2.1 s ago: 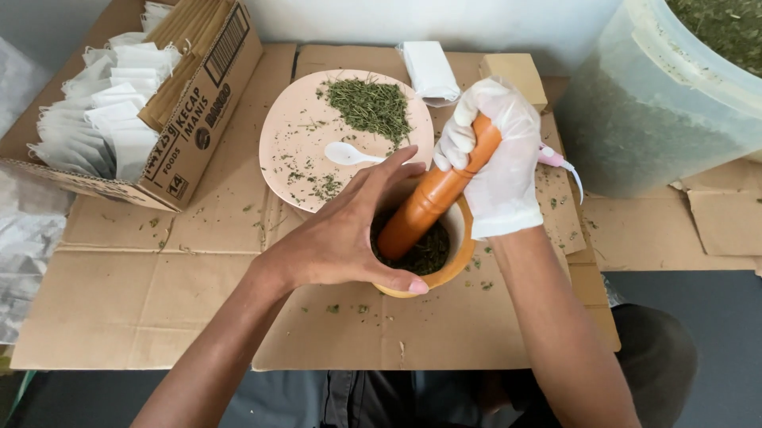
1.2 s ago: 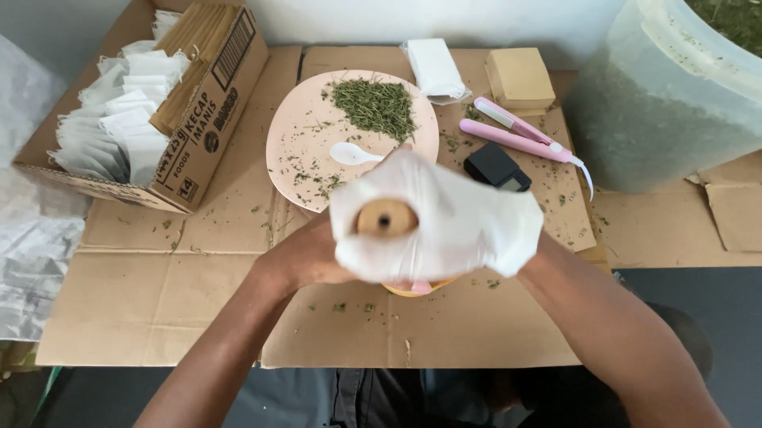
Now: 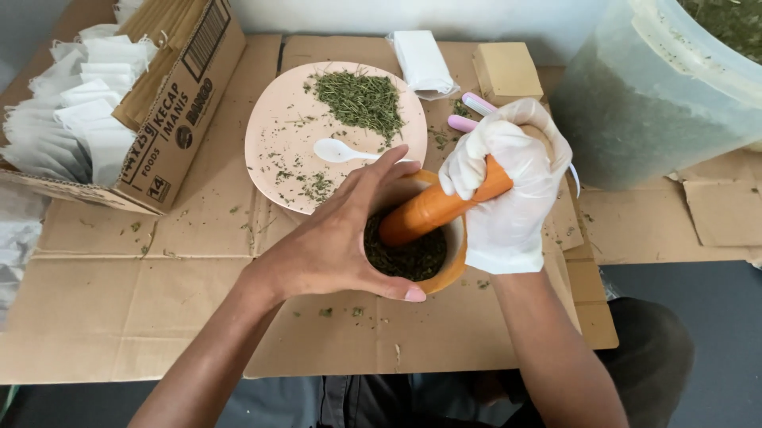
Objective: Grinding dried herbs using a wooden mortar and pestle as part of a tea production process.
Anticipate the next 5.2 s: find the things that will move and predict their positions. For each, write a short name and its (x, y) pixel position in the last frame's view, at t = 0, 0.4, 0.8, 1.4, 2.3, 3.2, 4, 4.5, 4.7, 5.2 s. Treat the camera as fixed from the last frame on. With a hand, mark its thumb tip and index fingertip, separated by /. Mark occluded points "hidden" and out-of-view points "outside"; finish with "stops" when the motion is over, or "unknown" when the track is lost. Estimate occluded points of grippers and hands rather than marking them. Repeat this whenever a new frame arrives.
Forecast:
wooden pestle: (455, 197) (443, 193) (417, 193) (408, 179) (423, 180) (432, 195) (443, 209) (423, 216) (427, 235) (418, 186)
right hand: (485, 127)/(501, 145) (452, 134)/(462, 148) (390, 115)/(411, 147) (366, 112)/(378, 128) (390, 121)/(393, 129) (447, 119)/(455, 149) (461, 127)/(472, 157) (384, 172)/(389, 180) (424, 192)/(421, 214) (398, 98)/(407, 130)

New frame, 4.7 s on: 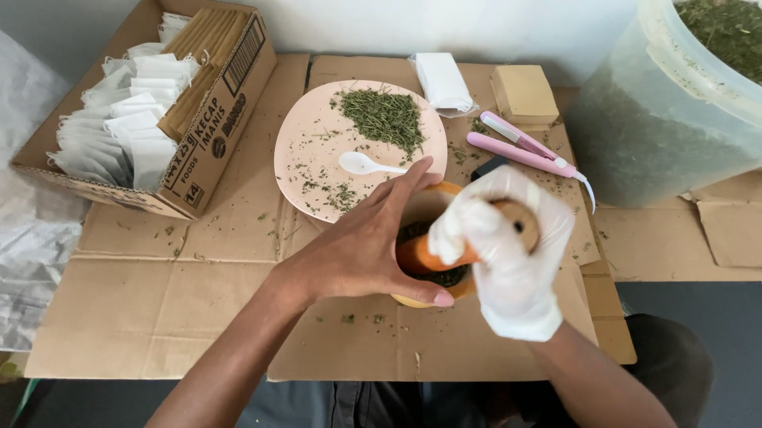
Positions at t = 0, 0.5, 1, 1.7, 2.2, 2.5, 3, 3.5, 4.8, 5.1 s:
wooden pestle: (464, 244) (453, 199) (482, 198) (468, 200) (502, 216) (467, 202) (476, 212) (438, 210) (461, 215) (457, 243)
left hand: (448, 307)/(428, 157) (456, 307)/(424, 156) (451, 307)/(431, 159) (456, 310)/(438, 161) (454, 312)/(433, 160) (457, 312)/(431, 165) (456, 306)/(447, 174) (458, 310)/(443, 184) (458, 316)/(437, 165) (453, 312)/(439, 169)
right hand: (464, 204)/(458, 224) (438, 119)/(444, 147) (497, 123)/(509, 149) (458, 133)/(458, 148) (459, 167)/(469, 195) (416, 119)/(440, 156) (435, 149)/(445, 179) (399, 150)/(407, 171) (453, 137)/(453, 150) (418, 201)/(424, 209)

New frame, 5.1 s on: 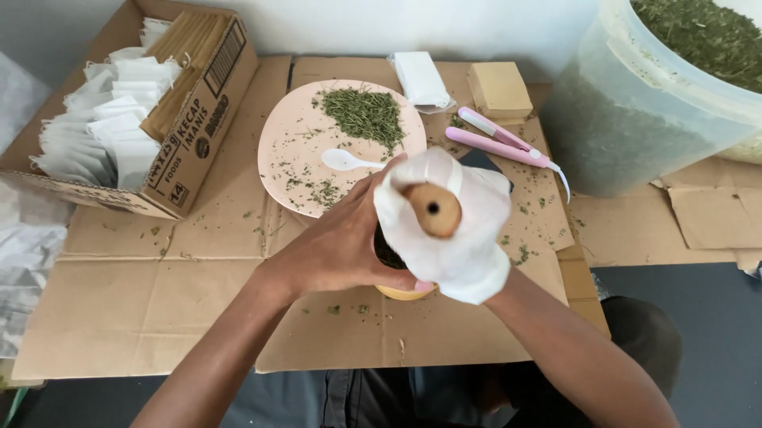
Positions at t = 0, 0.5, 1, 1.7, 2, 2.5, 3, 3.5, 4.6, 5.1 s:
wooden pestle: (424, 221) (418, 190) (437, 200) (445, 208) (444, 213) (449, 210) (451, 195) (444, 211) (420, 247) (399, 202)
wooden mortar: (418, 241) (417, 245) (420, 245) (419, 241) (418, 241) (417, 241) (423, 239) (417, 237) (430, 229) (426, 240)
left hand: (428, 291)/(413, 158) (433, 289)/(408, 154) (436, 291)/(432, 161) (434, 294)/(430, 168) (430, 292)/(413, 212) (434, 294)/(433, 169) (436, 295)/(418, 151) (442, 287)/(413, 141) (434, 276)/(407, 146) (452, 293)/(427, 226)
right hand: (386, 182)/(392, 191) (414, 94)/(434, 108) (449, 120)/(455, 157) (421, 164)/(423, 187) (411, 165)/(423, 176) (406, 165)/(414, 193) (431, 116)/(443, 152) (473, 147)/(468, 182) (386, 222)/(385, 233) (368, 164)/(389, 183)

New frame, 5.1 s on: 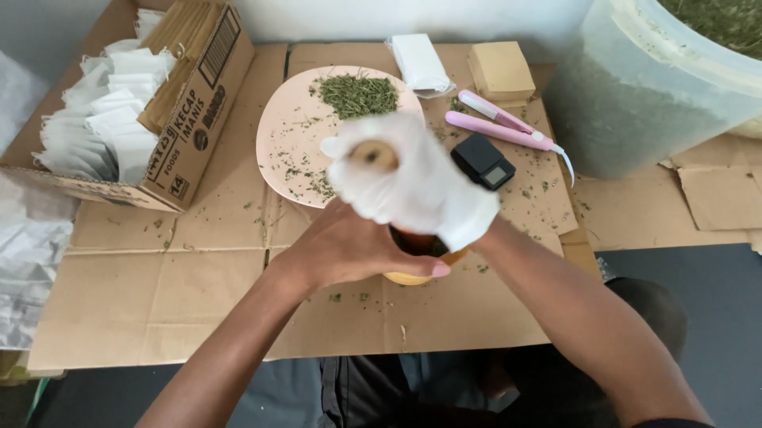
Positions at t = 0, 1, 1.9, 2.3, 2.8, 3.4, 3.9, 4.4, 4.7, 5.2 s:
wooden pestle: (391, 188) (402, 197) (427, 190) (429, 192) (438, 186) (433, 203) (424, 189) (416, 162) (420, 179) (400, 166)
wooden mortar: (421, 227) (417, 226) (414, 226) (407, 226) (401, 218) (400, 217) (402, 217) (401, 209) stops
left hand: (448, 278)/(424, 213) (441, 277)/(433, 217) (444, 255)/(376, 158) (398, 283)/(439, 164) (414, 278)/(387, 130) (425, 276)/(376, 133) (427, 270)/(368, 129) (433, 256)/(350, 131) (441, 255)/(344, 131) (434, 254)/(349, 129)
right hand: (358, 151)/(380, 169) (357, 180)/(369, 191) (393, 138)/(405, 161) (426, 107)/(438, 136) (434, 120)/(435, 130) (407, 165)/(413, 172) (432, 110)/(441, 146) (430, 79)/(433, 103) (412, 99)/(423, 135) (388, 86)/(395, 104)

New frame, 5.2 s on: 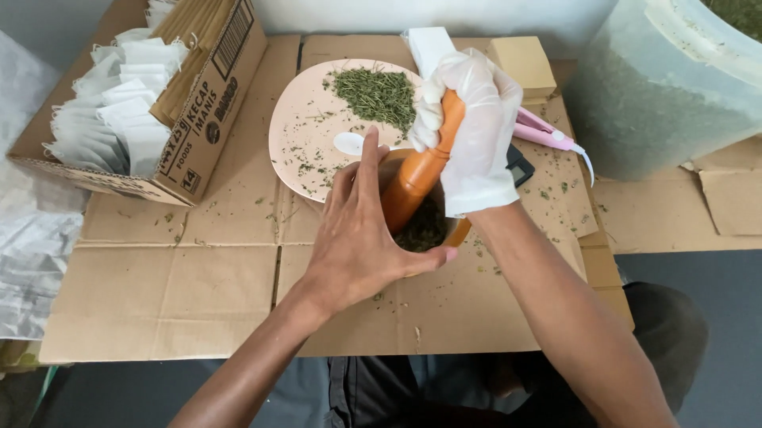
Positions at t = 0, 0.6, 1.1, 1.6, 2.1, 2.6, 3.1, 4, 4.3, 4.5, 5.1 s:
wooden pestle: (424, 166) (417, 182) (439, 185) (423, 171) (435, 197) (442, 173) (495, 152) (451, 188) (489, 182) (428, 156) (439, 142)
wooden mortar: (419, 210) (421, 215) (420, 211) (418, 223) (411, 224) (429, 224) (426, 212) stops
left hand: (453, 257)/(369, 126) (448, 260)/(382, 160) (467, 254)/(360, 136) (455, 264)/(384, 147) (425, 269)/(440, 186) (466, 246)/(400, 142) (433, 282)/(398, 133) (438, 279)/(399, 124) (437, 281)/(402, 126) (434, 278)/(415, 157) (441, 281)/(405, 147)
right hand: (414, 82)/(421, 101) (374, 152)/(383, 165) (423, 121)/(427, 133) (395, 112)/(401, 131) (395, 170)/(406, 188) (433, 96)/(436, 130) (487, 81)/(474, 96) (437, 118)/(453, 148) (483, 104)/(490, 140) (386, 117)/(388, 127) (383, 104)/(404, 135)

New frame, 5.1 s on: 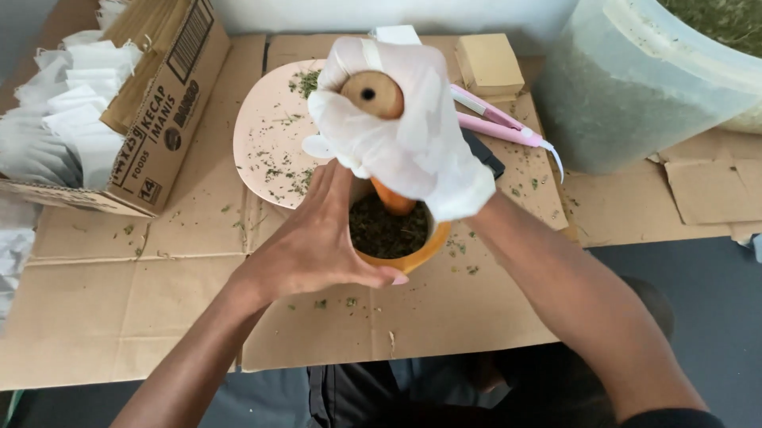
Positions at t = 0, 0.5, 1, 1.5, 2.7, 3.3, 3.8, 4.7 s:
wooden pestle: (383, 149) (405, 190) (391, 189) (406, 187) (395, 172) (385, 181) (410, 205) (410, 181)
left hand: (408, 286)/(367, 150) (408, 288)/(354, 130) (406, 285)/(355, 125) (407, 291)/(354, 129) (409, 288)/(362, 128) (400, 289)/(380, 160) (403, 289)/(356, 125) (414, 281)/(355, 127)
right hand: (322, 112)/(346, 143) (361, 145)/(371, 169) (371, 113)/(384, 139) (374, 145)/(382, 153) (394, 97)/(400, 99) (347, 124)/(361, 138) (373, 167)/(380, 193) (378, 115)/(381, 129)

